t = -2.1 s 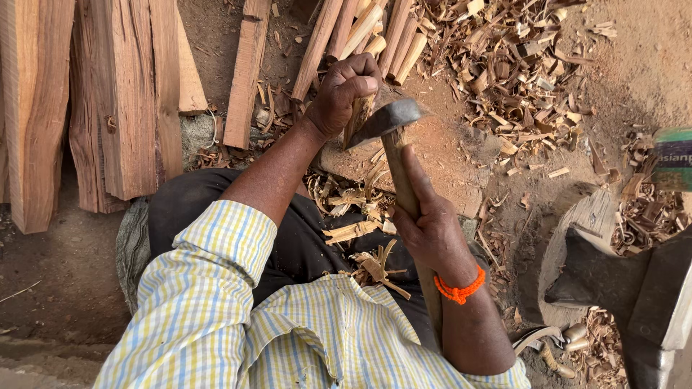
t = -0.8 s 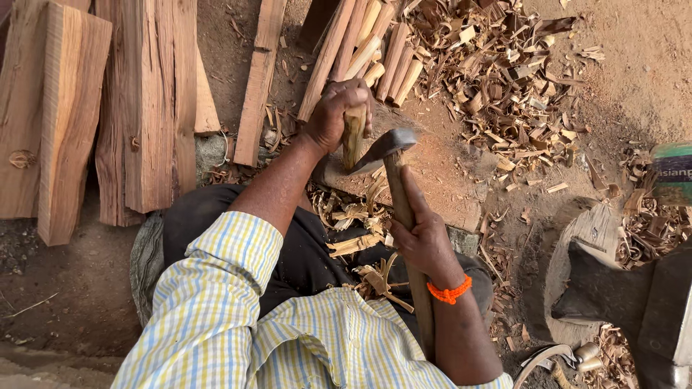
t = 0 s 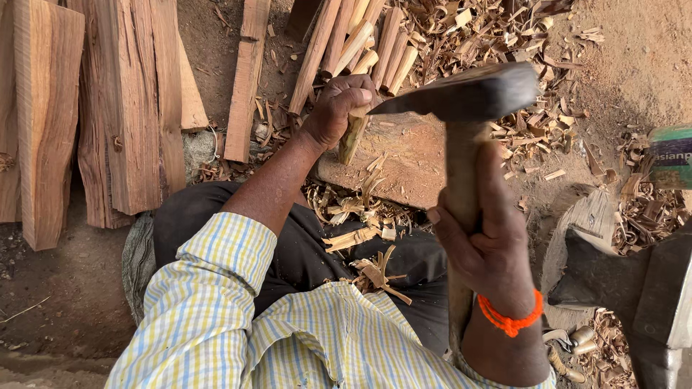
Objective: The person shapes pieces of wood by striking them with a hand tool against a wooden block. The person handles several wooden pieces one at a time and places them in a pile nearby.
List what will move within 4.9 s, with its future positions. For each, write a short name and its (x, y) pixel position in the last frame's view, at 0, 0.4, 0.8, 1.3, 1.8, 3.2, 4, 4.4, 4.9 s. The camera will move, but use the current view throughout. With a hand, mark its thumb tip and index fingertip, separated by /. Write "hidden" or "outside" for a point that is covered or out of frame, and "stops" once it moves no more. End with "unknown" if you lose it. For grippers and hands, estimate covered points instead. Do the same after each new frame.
adze with metal head and wooden handle: (463, 178) (467, 180) (451, 174) (432, 181) (466, 172) (406, 191) (432, 172) (395, 177) (397, 182)
left hand: (366, 96)/(363, 106) (368, 96)/(371, 106) (369, 94)/(369, 105) (375, 96)/(372, 107) (371, 96)/(369, 104) (361, 65)/(368, 92) (364, 96)/(364, 111) (363, 92)/(364, 106) (364, 88)/(365, 103)
right hand: (445, 209)/(495, 149) (441, 207)/(488, 146) (426, 209)/(454, 146) (420, 225)/(433, 165) (440, 205)/(484, 144) (396, 219)/(411, 163) (424, 207)/(445, 145) (393, 211)/(398, 153) (390, 215)/(398, 156)

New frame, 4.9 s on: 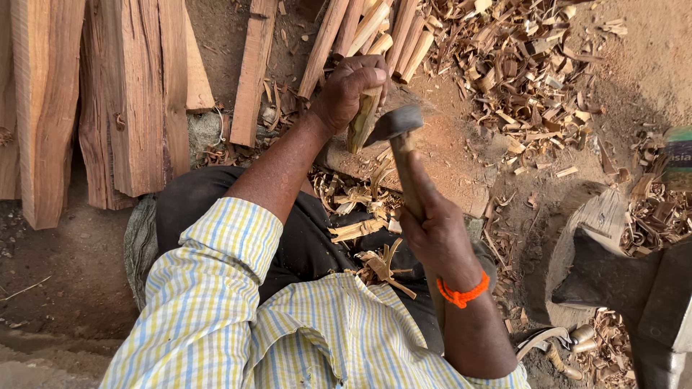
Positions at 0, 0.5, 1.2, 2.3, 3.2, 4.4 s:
adze with metal head and wooden handle: (409, 177) (404, 183) (459, 180) (425, 176) (411, 186) (496, 175)
left hand: (380, 76)/(380, 91) (377, 69)/(375, 85) (385, 88)/(379, 96) (388, 83)/(386, 90) (378, 59)/(376, 64) (379, 74)/(377, 91)
right hand: (399, 211)/(412, 151) (401, 218)/(407, 164) (435, 206)/(483, 154) (406, 206)/(432, 150) (401, 216)/(423, 163) (457, 210)/(526, 144)

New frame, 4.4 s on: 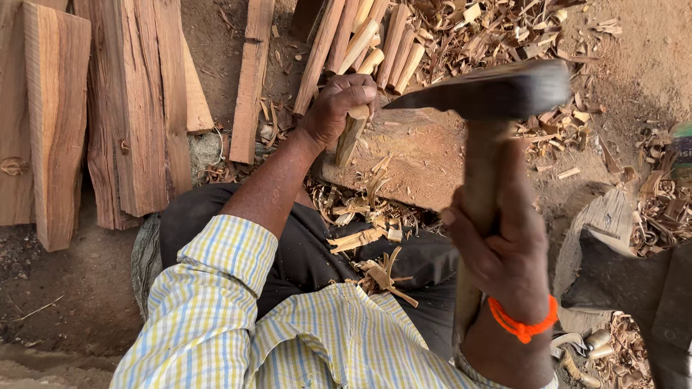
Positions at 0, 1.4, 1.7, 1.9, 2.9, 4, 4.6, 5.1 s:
adze with metal head and wooden handle: (482, 186) (424, 184) (385, 193) (422, 185) (403, 193) (411, 188) (461, 185) (447, 188)
left hand: (369, 93)/(368, 108) (360, 81)/(363, 99) (356, 78)/(361, 97) (354, 79)/(358, 98) (364, 83)/(353, 92) (367, 96)/(369, 110) (369, 96)/(368, 107) (368, 95)/(369, 103)
right hand: (448, 220)/(507, 156) (413, 216)/(432, 158) (385, 218)/(388, 162) (413, 215)/(432, 160) (394, 220)/(410, 167) (403, 216)/(417, 156) (436, 213)/(489, 157) (431, 221)/(474, 161)

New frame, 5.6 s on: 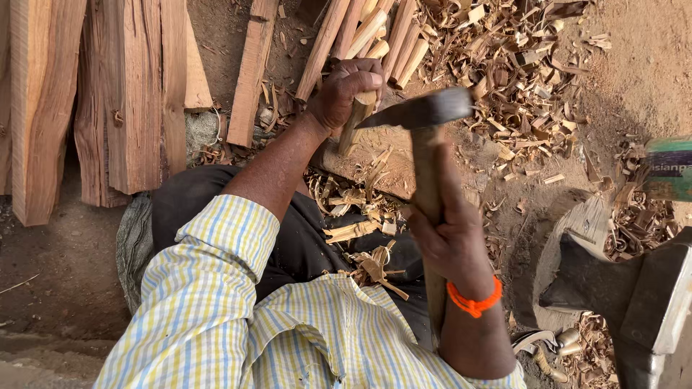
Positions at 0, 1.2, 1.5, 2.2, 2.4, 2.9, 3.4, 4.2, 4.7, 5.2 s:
adze with metal head and wooden handle: (427, 178) (419, 178) (393, 192) (436, 173) (433, 169) (399, 190) (469, 210) (469, 210) (386, 197) (398, 211)
short faceted wooden peg: (356, 122) (357, 117) (358, 120) (359, 126) (361, 121) (359, 120) (365, 129) (353, 137) (346, 136) (353, 116)
left hand: (375, 81)/(375, 92) (373, 75)/(361, 82) (378, 71)/(372, 82) (384, 91)/(372, 90) (382, 88)/(371, 87) (378, 81)/(376, 84) (408, 119)/(402, 120) (401, 124)/(394, 125) (399, 119)/(390, 122) (370, 61)/(372, 84)
right hand: (413, 208)/(445, 156) (406, 208)/(436, 155) (382, 215)/(402, 162) (417, 207)/(450, 149) (417, 199)/(448, 140) (380, 214)/(413, 166) (458, 206)/(520, 141) outside (413, 196)/(373, 183) (378, 235)/(410, 187)

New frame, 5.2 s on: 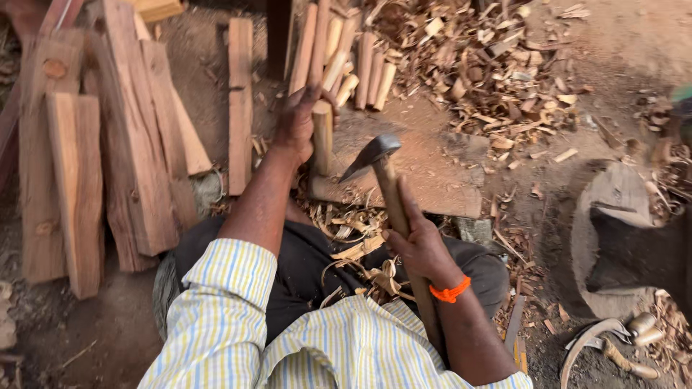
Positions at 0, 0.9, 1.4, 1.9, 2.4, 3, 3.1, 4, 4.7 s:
adze with metal head and wooden handle: (397, 207) (419, 166) (397, 185) (416, 164) (415, 172) (408, 180) (393, 181) (383, 185) (381, 181)
short faceted wooden peg: (322, 136) (323, 146) (326, 144) (325, 147) (327, 149) (323, 147) (323, 148) (316, 145) (317, 137)
left hand: (317, 86)/(330, 103) (328, 108)/(332, 121) (332, 107)/(336, 119) (330, 108)/(334, 123) (330, 111)/(334, 123) (324, 105)/(327, 117) (324, 106)/(331, 118) (313, 102)/(322, 116) (306, 94)/(319, 103)
right hand: (384, 235)/(399, 181) (406, 204)/(430, 134) (394, 220)/(400, 160) (408, 203)/(426, 134) (407, 207)/(426, 142) (405, 210)/(424, 150) (391, 210)/(394, 152) (387, 215)/(385, 162) (384, 212)/(386, 158)

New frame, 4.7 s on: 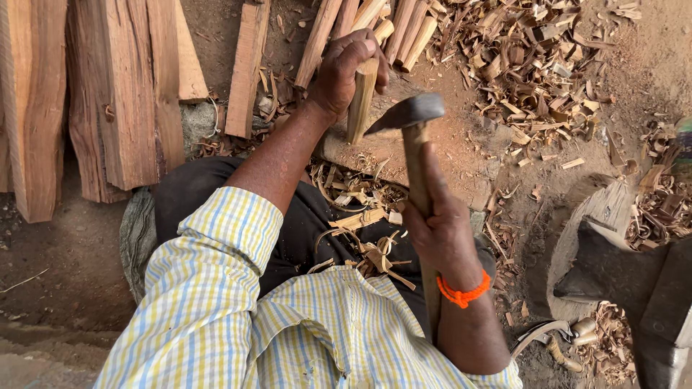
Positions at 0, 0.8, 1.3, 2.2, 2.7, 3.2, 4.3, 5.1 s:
adze with metal head and wooden handle: (418, 172) (404, 174) (408, 177) (417, 190) (417, 184) (482, 175) (413, 164) (420, 161)
short faceted wooden peg: (361, 100) (360, 100) (365, 99) (368, 98) (375, 104) (371, 105) (367, 97) (364, 99)
left hand: (367, 48)/(376, 63) (371, 46)/(370, 54) (381, 32)/(369, 53) (382, 38)/(386, 64) (395, 54)/(397, 76) (388, 65)/(388, 80) (380, 55)/(384, 72) (379, 51)/(383, 69)
right hand: (406, 204)/(430, 149) (389, 199)/(413, 140) (395, 202)/(424, 151) (489, 159)/(519, 113) (394, 208)/(443, 146) (437, 212)/(493, 145) (401, 201)/(427, 137) (404, 199)/(430, 140)

